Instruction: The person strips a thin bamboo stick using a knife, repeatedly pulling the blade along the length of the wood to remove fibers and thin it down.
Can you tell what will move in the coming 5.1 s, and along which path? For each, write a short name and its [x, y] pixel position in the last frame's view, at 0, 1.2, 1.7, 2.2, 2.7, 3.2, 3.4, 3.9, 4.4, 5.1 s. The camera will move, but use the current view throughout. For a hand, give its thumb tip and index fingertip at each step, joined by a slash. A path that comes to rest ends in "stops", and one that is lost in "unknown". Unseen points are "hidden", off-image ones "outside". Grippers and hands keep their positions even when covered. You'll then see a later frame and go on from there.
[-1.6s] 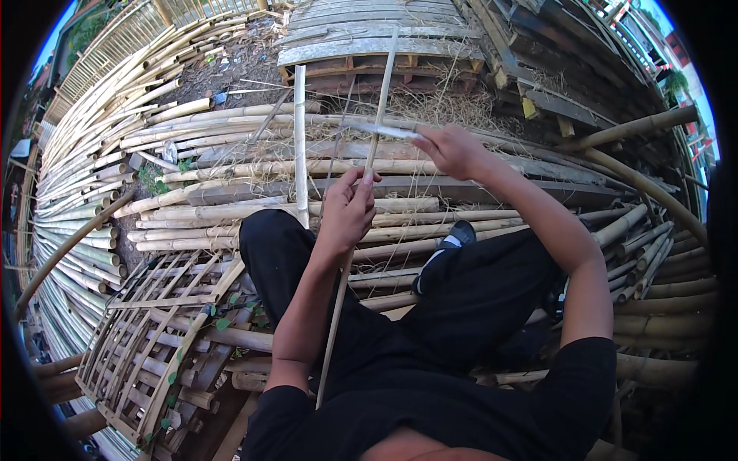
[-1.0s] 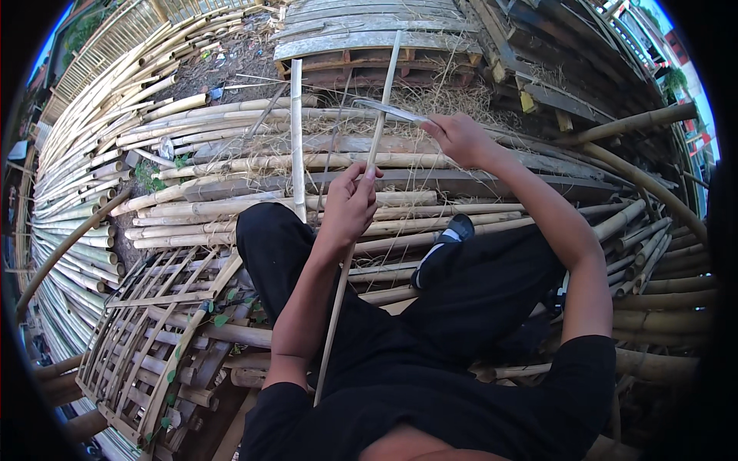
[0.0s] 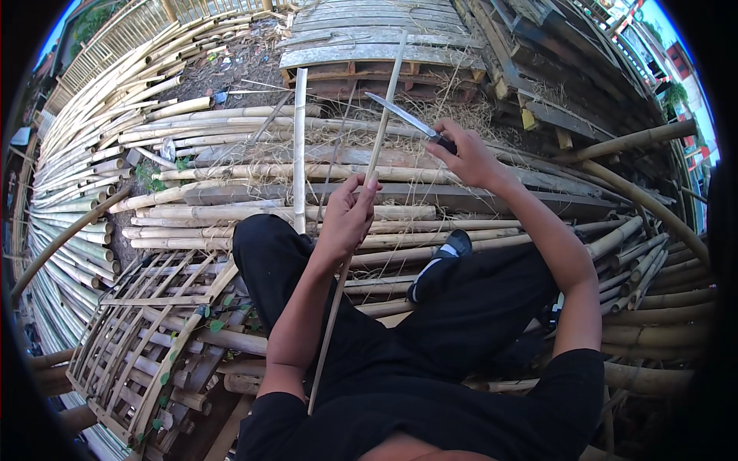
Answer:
thin bamboo stick: [357, 219] [356, 217] [383, 237] [366, 235] [368, 229] [371, 229] [372, 228] [372, 232] [372, 226] [375, 227]
black-handled knife: [417, 123] [497, 83] [444, 74] [391, 149] [392, 172] [392, 170] [393, 169] [390, 176] [404, 158] [399, 169]
left hand: [374, 182]/[380, 190] [363, 192]/[369, 212] [399, 207]/[401, 229] [388, 187]/[394, 192] [392, 187]/[394, 184] [394, 181]/[393, 177] [393, 180]/[392, 181] [394, 184]/[394, 185] [388, 175]/[386, 188] [390, 177]/[393, 184]
right hand: [430, 147]/[438, 139] [502, 96]/[510, 107] [427, 97]/[434, 119] [394, 175]/[412, 174] [405, 182]/[420, 184] [406, 177]/[415, 180] [409, 177]/[412, 178] [408, 180]/[419, 181] [417, 164]/[428, 168] [421, 170]/[426, 170]

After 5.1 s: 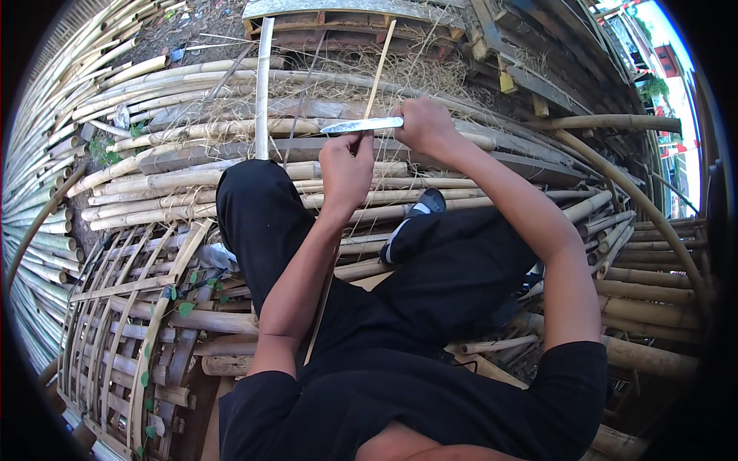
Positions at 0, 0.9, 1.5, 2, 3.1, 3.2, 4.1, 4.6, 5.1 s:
thin bamboo stick: [351, 187] [348, 188] [349, 188] [345, 190] [339, 196] [343, 194] [340, 191] [346, 196] [344, 190]
black-handled knife: [376, 123] [389, 116] [388, 106] [482, 75] [426, 58] [491, 55] [479, 73] [370, 124] [443, 66]
left hand: [369, 133]/[370, 140] [371, 134]/[364, 119] [373, 133]/[370, 133] [373, 132]/[380, 127] [369, 143]/[371, 136] [374, 150]/[378, 139] [371, 152]/[377, 150] [368, 138]/[376, 150] [364, 139]/[373, 150]
right hand: [400, 125]/[405, 125] [402, 124]/[417, 129] [411, 106]/[419, 103] [481, 82]/[491, 89] [446, 77]/[451, 77] [489, 75]/[494, 77] [485, 95]/[491, 96] [397, 132]/[403, 133] [453, 90]/[457, 100]

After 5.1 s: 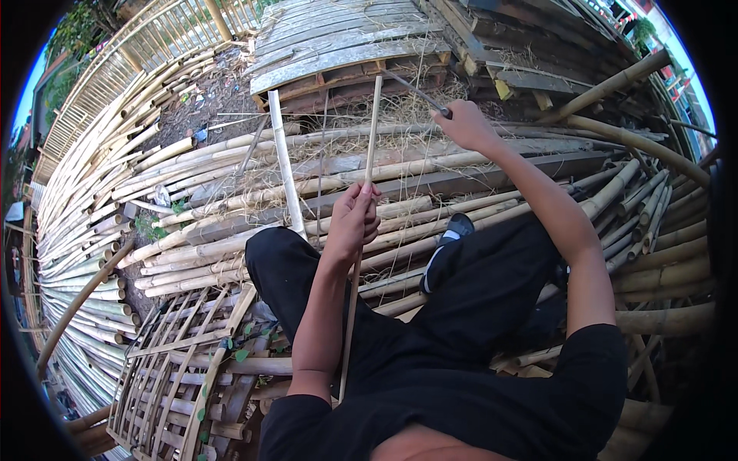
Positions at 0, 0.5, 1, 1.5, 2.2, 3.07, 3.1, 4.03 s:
thin bamboo stick: [361, 233] [367, 236] [371, 247] [364, 248] [362, 257] [369, 251] [369, 251] [372, 242]
black-handled knife: [426, 98] [430, 88] [424, 137] [447, 56] [425, 115] [391, 117] [391, 117] [430, 95]
left hand: [368, 186]/[378, 193] [377, 195]/[384, 205] [392, 202]/[381, 187] [388, 203]/[375, 191] [381, 197]/[376, 199] [389, 198]/[383, 195] stops
right hand: [440, 118]/[449, 125] [453, 107]/[457, 106] [436, 147]/[448, 144] [443, 91]/[446, 88] [438, 133]/[451, 134] [405, 136]/[399, 117] [405, 136]/[400, 117] [418, 107]/[415, 114]

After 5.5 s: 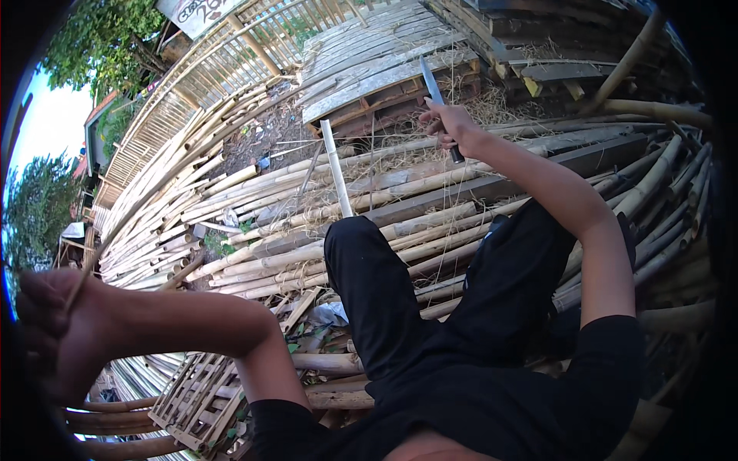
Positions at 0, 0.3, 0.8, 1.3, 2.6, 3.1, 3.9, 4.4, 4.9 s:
thin bamboo stick: hidden [299, 202] [335, 225] [387, 252] [391, 234] stops
black-handled knife: [437, 101] [470, 82] [465, 80] [440, 85] [427, 91] stops
right hand: [428, 100]/[424, 119] [456, 73]/[448, 86] [447, 79]/[451, 79] [423, 86]/[428, 83] [414, 100]/[408, 95] [409, 102]/[401, 92] [411, 100]/[405, 94] [414, 101]/[407, 97] [416, 100]/[409, 99]

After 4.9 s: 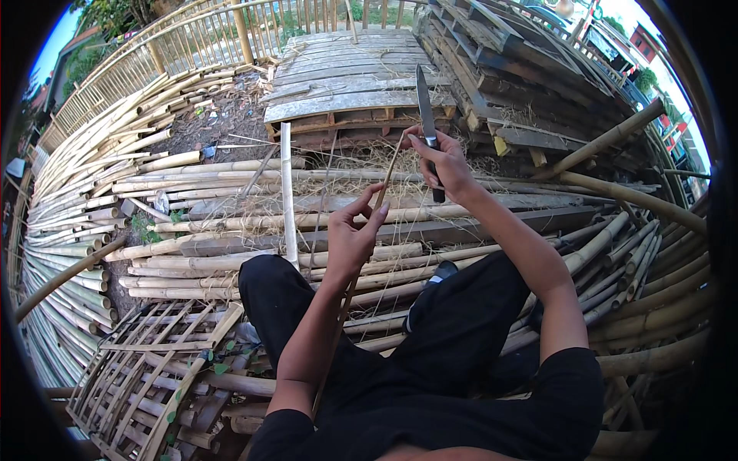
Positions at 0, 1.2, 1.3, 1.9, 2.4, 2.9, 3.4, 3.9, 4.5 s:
black-handled knife: [429, 130] [429, 134] [431, 135] [423, 143] [432, 132] [434, 130] [419, 130] [412, 133] [413, 141]
right hand: [416, 139]/[407, 135] [421, 142]/[411, 139] [422, 143]/[412, 140] [419, 148]/[403, 146] [421, 129]/[411, 137] [425, 126]/[416, 140] [429, 127]/[407, 137] [423, 136]/[406, 134] [421, 147]/[406, 131]

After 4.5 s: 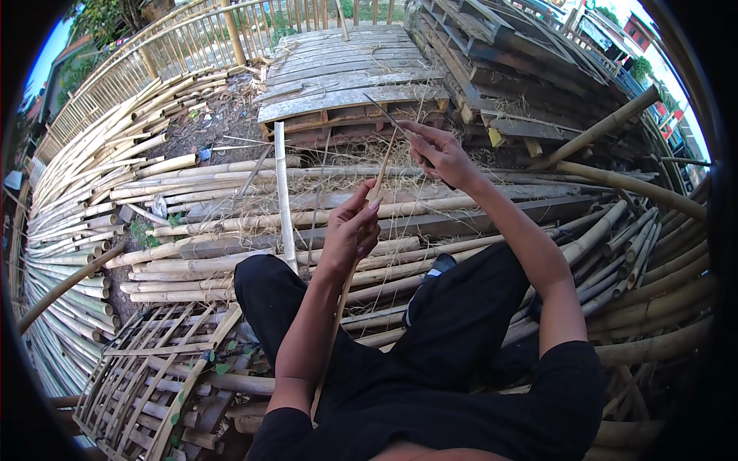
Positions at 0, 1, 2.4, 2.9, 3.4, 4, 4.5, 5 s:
black-handled knife: [404, 134] [399, 126] [405, 134] [413, 123] [401, 128] [404, 133] [410, 138] [423, 126]
right hand: [412, 139]/[397, 124] [406, 135]/[395, 123] [412, 132]/[392, 126] [416, 122]/[401, 113] [409, 131]/[393, 122] [410, 127]/[390, 126] [409, 129]/[393, 124] [402, 125]/[393, 126]

